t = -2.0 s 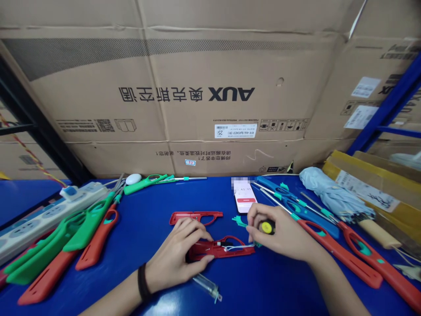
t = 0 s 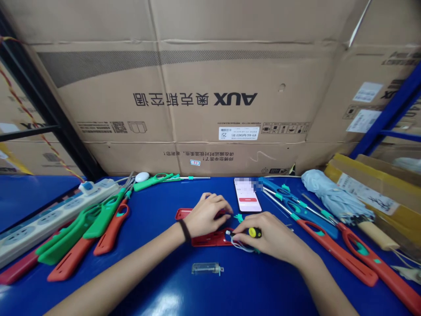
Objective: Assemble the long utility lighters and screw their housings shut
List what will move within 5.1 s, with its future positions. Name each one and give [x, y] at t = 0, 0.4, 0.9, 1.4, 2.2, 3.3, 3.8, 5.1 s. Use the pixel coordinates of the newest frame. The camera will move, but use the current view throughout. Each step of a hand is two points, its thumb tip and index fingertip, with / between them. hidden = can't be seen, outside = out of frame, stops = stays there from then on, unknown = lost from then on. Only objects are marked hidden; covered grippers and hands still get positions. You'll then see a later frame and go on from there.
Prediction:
black and yellow screwdriver: [257, 233] [241, 235] [237, 237] [236, 237] [238, 237] [239, 239] [238, 241] [270, 215]
metal nozzle tube with wired igniter: [258, 250] [281, 236] [283, 244] [279, 244] [281, 242] [283, 243] [283, 243] [279, 236]
left hand: [229, 215]/[231, 216] [215, 247]/[216, 228] [207, 240]/[207, 233] [205, 236]/[205, 239] [206, 252]/[204, 238] [207, 252]/[206, 239] [208, 252]/[205, 240] [211, 250]/[220, 242]
right hand: [235, 234]/[234, 237] [227, 232]/[222, 233] [223, 235]/[221, 235] [223, 235]/[219, 236] [225, 238]/[220, 238] [225, 239]/[217, 240] [227, 238]/[217, 239] [256, 203]/[246, 204]

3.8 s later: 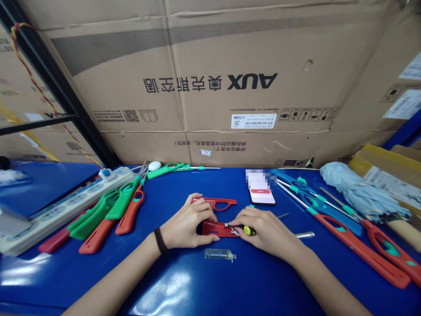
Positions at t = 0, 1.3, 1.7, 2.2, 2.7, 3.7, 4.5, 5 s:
red lighter housing half: [220, 230] [230, 230] [227, 227] [225, 226] [223, 227] [225, 229] [228, 227] [227, 227]
black and yellow screwdriver: [251, 231] [286, 206] [269, 213] [264, 224] [261, 228] [258, 229] [252, 239] [256, 229]
green lighter trigger: [253, 208] [253, 208] [253, 209] [240, 221] [235, 226] stops
metal nozzle tube with wired igniter: [299, 235] [293, 228] stops
left hand: [220, 239]/[217, 228] [223, 237]/[231, 230] [224, 234]/[230, 226] [222, 232]/[227, 223] [222, 234]/[227, 224] [226, 235]/[233, 230] [227, 235]/[228, 235] [228, 236]/[229, 235]
right hand: [238, 227]/[229, 227] [271, 194]/[260, 195] [257, 215]/[258, 212] [251, 222]/[249, 226] [249, 227]/[245, 231] [245, 226]/[241, 229] [251, 232]/[243, 237] [244, 227]/[240, 231]

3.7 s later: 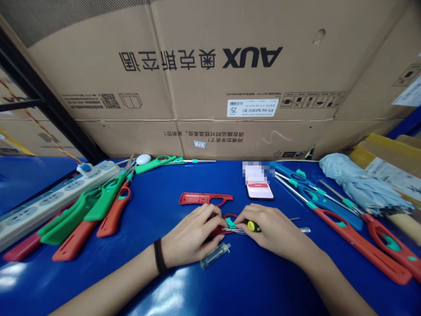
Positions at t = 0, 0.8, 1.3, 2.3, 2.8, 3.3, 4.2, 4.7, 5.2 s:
red lighter housing half: [220, 228] [223, 226] [222, 225] [224, 221] stops
black and yellow screwdriver: [255, 226] [249, 238] [253, 227] [252, 230] [249, 232] [247, 237] [254, 232] stops
left hand: [221, 235]/[228, 229] [222, 235]/[223, 234] [222, 236]/[224, 234] [223, 235]/[224, 234] [221, 235]/[220, 235] stops
right hand: [241, 224]/[237, 227] [247, 230]/[239, 235] [240, 225]/[236, 230] [250, 228]/[236, 230] [250, 227]/[237, 233] [251, 231]/[234, 233] [243, 224]/[236, 229] stops

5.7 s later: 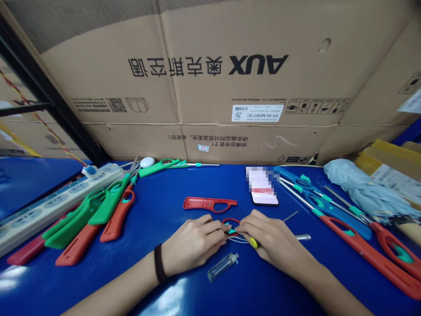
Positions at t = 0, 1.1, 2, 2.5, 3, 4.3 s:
red lighter housing half: [228, 226] [218, 230] [221, 232] [223, 230] stops
black and yellow screwdriver: [255, 242] [249, 245] [262, 239] [269, 235] [265, 236] [264, 234]
metal nozzle tube with wired igniter: [301, 237] [301, 237] [308, 240] [260, 237] [294, 220] [297, 222]
left hand: [225, 242]/[224, 243] [224, 242]/[227, 243] [219, 241]/[226, 235] [224, 240]/[225, 234] [223, 239]/[228, 238] [228, 236]/[226, 232]
right hand: [253, 234]/[237, 235] [245, 241]/[225, 234] [246, 237]/[243, 236] [256, 234]/[253, 236] [249, 233]/[245, 236] [248, 230]/[246, 233]

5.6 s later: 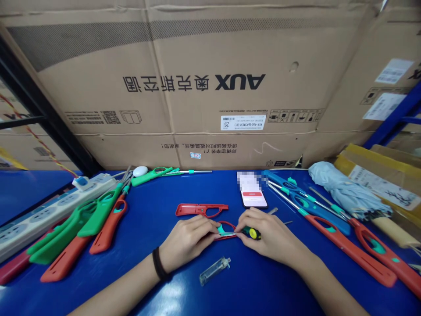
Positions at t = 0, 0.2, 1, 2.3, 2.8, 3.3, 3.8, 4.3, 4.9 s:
black and yellow screwdriver: [255, 233] [254, 232] [266, 224] [270, 224] [279, 218] [266, 226] [264, 227] [263, 230] [285, 225]
metal nozzle tube with wired igniter: [270, 213] [271, 213] [252, 226] [255, 227] [257, 223] [247, 229] [245, 229] [245, 230] [260, 224]
right hand: [243, 231]/[237, 234] [241, 231]/[237, 234] [252, 229]/[250, 227] [254, 234]/[253, 227] [262, 226]/[257, 215] [248, 228]/[245, 229] [246, 229]/[241, 230] [248, 228]/[242, 232] [259, 239]/[253, 250]

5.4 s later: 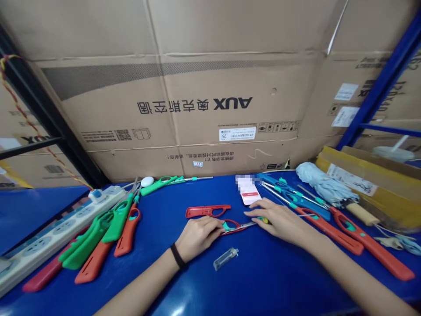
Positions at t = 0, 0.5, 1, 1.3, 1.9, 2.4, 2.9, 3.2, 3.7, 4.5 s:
black and yellow screwdriver: [267, 221] [295, 240] stops
clear lighter fuel tank: [226, 258] [226, 258] [226, 258] [226, 258] [216, 234] [209, 222] stops
metal nozzle tube with wired igniter: [251, 224] [271, 219] stops
left hand: [224, 229]/[224, 230] [220, 226]/[223, 227] [218, 224]/[222, 223] [219, 223]/[218, 221] [223, 234]/[221, 230] [215, 221]/[216, 219] [216, 224]/[216, 221] [216, 224]/[216, 222] [215, 223]/[215, 221] [214, 223]/[215, 218]
right hand: [256, 220]/[244, 218] [226, 213]/[222, 215] [229, 225]/[225, 218] [225, 223]/[225, 223] [226, 219]/[224, 219] [229, 220]/[229, 221] [230, 222]/[227, 224] [229, 221]/[226, 224] [225, 219]/[228, 223] [225, 218]/[225, 220]

